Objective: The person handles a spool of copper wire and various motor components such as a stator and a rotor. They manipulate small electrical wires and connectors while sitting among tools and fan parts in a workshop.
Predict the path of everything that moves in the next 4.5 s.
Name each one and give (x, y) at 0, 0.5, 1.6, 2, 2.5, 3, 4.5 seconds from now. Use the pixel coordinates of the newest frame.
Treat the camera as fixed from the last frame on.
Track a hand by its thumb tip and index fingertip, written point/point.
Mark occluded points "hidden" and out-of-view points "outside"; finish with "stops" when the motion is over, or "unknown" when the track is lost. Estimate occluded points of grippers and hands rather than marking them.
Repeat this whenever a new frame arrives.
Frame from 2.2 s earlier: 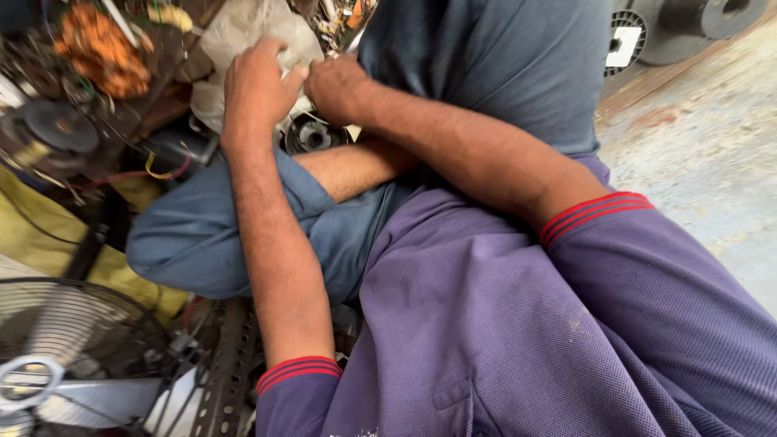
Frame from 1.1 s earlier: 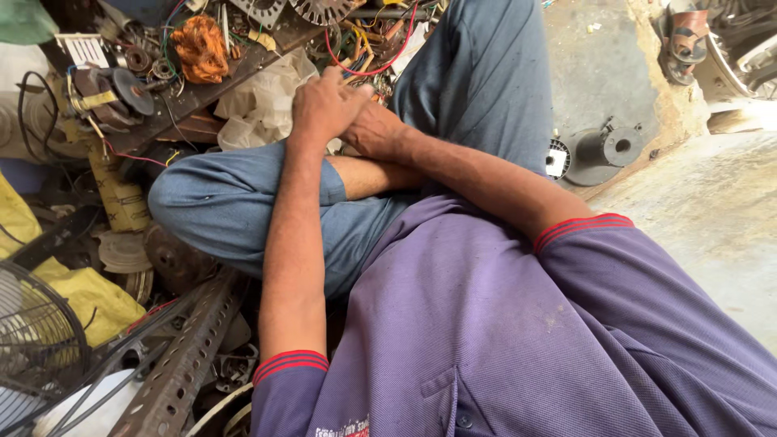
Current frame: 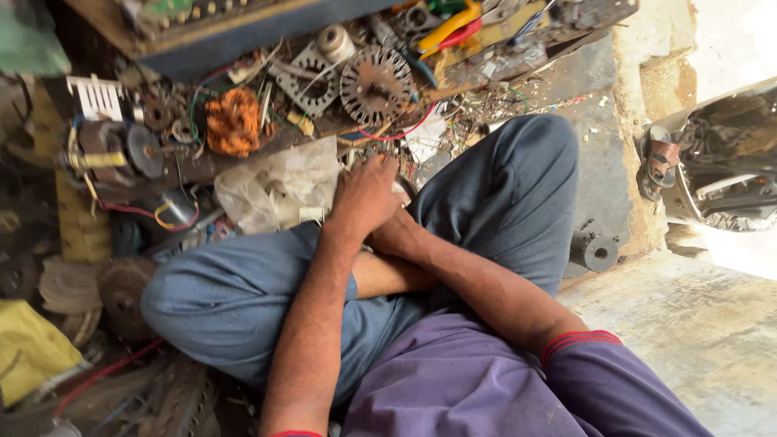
round slotted stator with shaft: (375, 85) (375, 85) (388, 180) (347, 171) (345, 157) (346, 155) (339, 94)
left hand: (403, 196)/(389, 167) (318, 194)/(288, 164) (345, 155)/(346, 138) (289, 155)/(293, 144) (328, 158)/(315, 139) (330, 158)/(324, 144) (335, 140)/(283, 106)
right hand: (367, 239)/(365, 225) (347, 215)/(343, 186) (381, 109)/(380, 136) (378, 107)/(358, 136) (357, 152)/(356, 135) (348, 154)/(349, 136) (365, 104)/(380, 64)

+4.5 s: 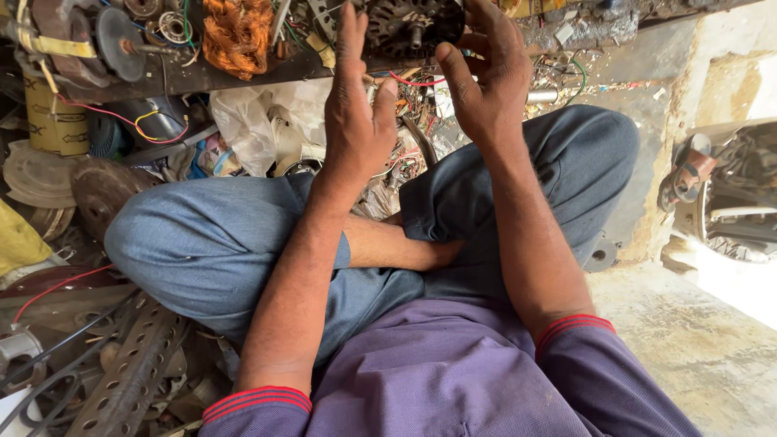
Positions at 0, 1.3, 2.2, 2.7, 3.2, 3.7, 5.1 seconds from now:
left hand: (394, 85)/(345, 25) (392, 85)/(358, 25) (416, 100)/(408, 72) (417, 102)/(412, 74) (434, 103)/(437, 61) (437, 103)/(438, 90) (434, 84)/(429, 79)
right hand: (441, 47)/outside (484, 32)/outside outside outside (513, 73)/(505, 78) (446, 86)/(437, 107) outside

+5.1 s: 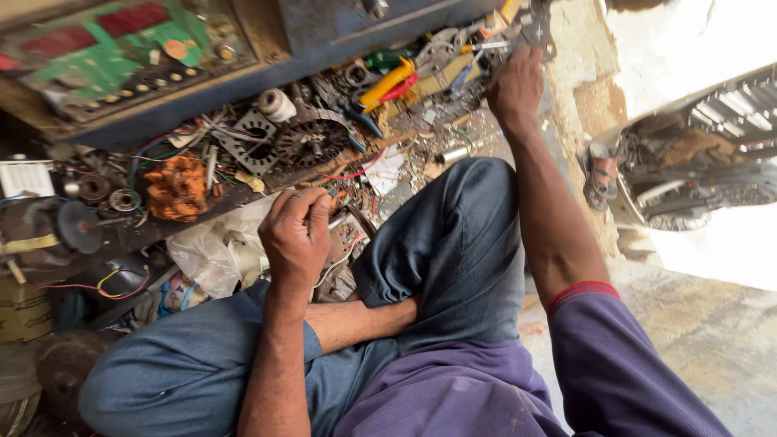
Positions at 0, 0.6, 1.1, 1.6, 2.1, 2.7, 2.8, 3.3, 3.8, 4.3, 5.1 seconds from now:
small thin wire piece: hidden (328, 189) (311, 192) (308, 195) (315, 201) (316, 206) (317, 212) (317, 211) (312, 212) (321, 209) (328, 210)
left hand: (325, 194)/(321, 192) (319, 201)/(315, 193) (302, 206)/(297, 197) (296, 204)/(293, 199) (300, 207)/(296, 208) (313, 218)/(308, 219) (315, 219)/(308, 218) (309, 219)/(308, 213) (308, 216)/(304, 225) (320, 213)/(314, 206) (232, 194)/(230, 199)
right hand: (506, 66)/(515, 59) (389, 164)/(390, 167) (336, 196)/(326, 191) (329, 190)/(328, 195) (330, 192)/(335, 202) (321, 206)/(327, 209) (322, 209)/(329, 216) (323, 211)/(329, 212) (317, 219)/(314, 206) (323, 215)/(319, 198) (335, 223)/(320, 200)

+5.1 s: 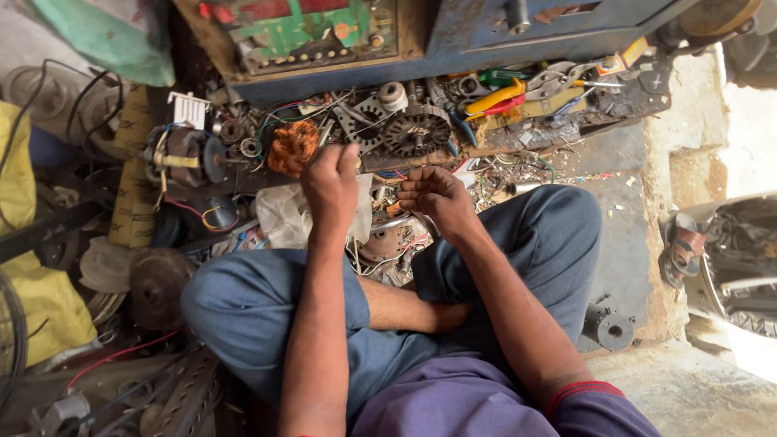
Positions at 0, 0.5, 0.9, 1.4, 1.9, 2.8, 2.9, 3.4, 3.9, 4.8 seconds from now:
left hand: (353, 145)/(348, 151) (409, 192)/(408, 176) (417, 189)/(419, 185) (414, 173)/(413, 168) (416, 173)/(414, 165) (416, 177)/(413, 165) (415, 176)/(411, 164) (407, 169)/(405, 167) (352, 143)/(346, 130) (467, 220)/(454, 160)
right hand: (419, 199)/(412, 177) (419, 186)/(414, 166) (434, 175)/(425, 159) (429, 174)/(415, 173) (426, 181)/(417, 173) (422, 186)/(418, 176) (425, 184)/(419, 174) (425, 183)/(418, 175) (424, 183)/(418, 177) (434, 171)/(433, 170)

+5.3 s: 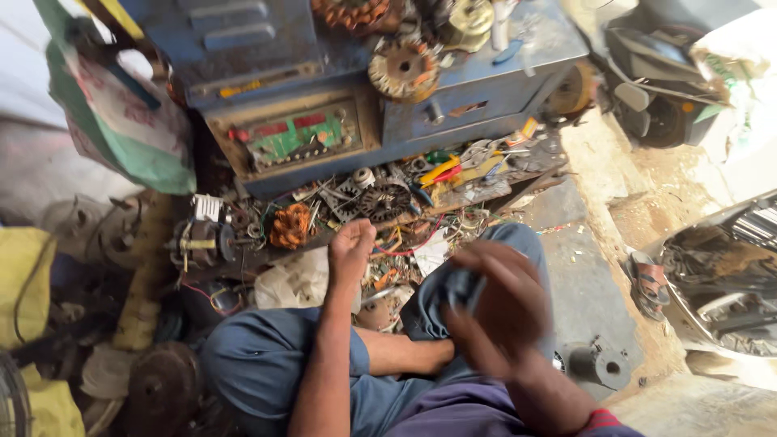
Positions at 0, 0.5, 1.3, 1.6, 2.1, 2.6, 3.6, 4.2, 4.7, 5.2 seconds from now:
left hand: (372, 230)/(369, 222) (371, 232)/(363, 227) (369, 246)/(361, 239) (360, 252)/(357, 247) (367, 280)/(373, 267) (376, 290)/(380, 275) (399, 248)/(388, 236) (394, 248)/(402, 245) (396, 255)/(381, 243) (406, 290)/(392, 267)
right hand: (451, 307)/(484, 263) outside outside/(547, 432) (450, 286)/(459, 247) (376, 309)/(375, 294) (375, 304)/(373, 300) (355, 270)/(350, 253) (399, 246)/(370, 253) (392, 265)/(385, 266) (376, 332)/(376, 314)

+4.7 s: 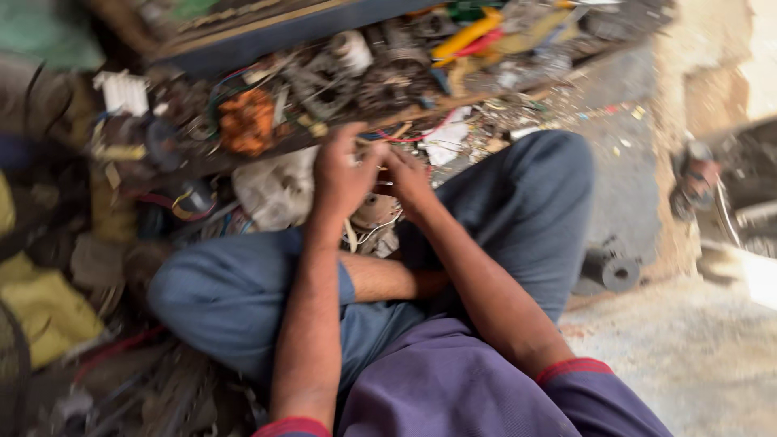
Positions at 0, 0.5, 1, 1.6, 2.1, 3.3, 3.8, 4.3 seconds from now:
bundle of copper wire: (246, 121) (246, 121) (225, 113) (194, 102) (91, 100) (141, 65) (159, 72) (156, 101)
left hand: (382, 148)/(363, 128) (392, 195)/(376, 161) (246, 152)/(239, 84) (221, 129)/(171, 73) (56, 137)/(28, 72) (154, 54)/(120, 53) (175, 73)/(121, 59) (152, 78)/(146, 104)
right hand: (379, 154)/(371, 152) (358, 225)/(360, 204) (357, 228)/(361, 206) (354, 229)/(356, 206) (357, 230)/(357, 205) stops

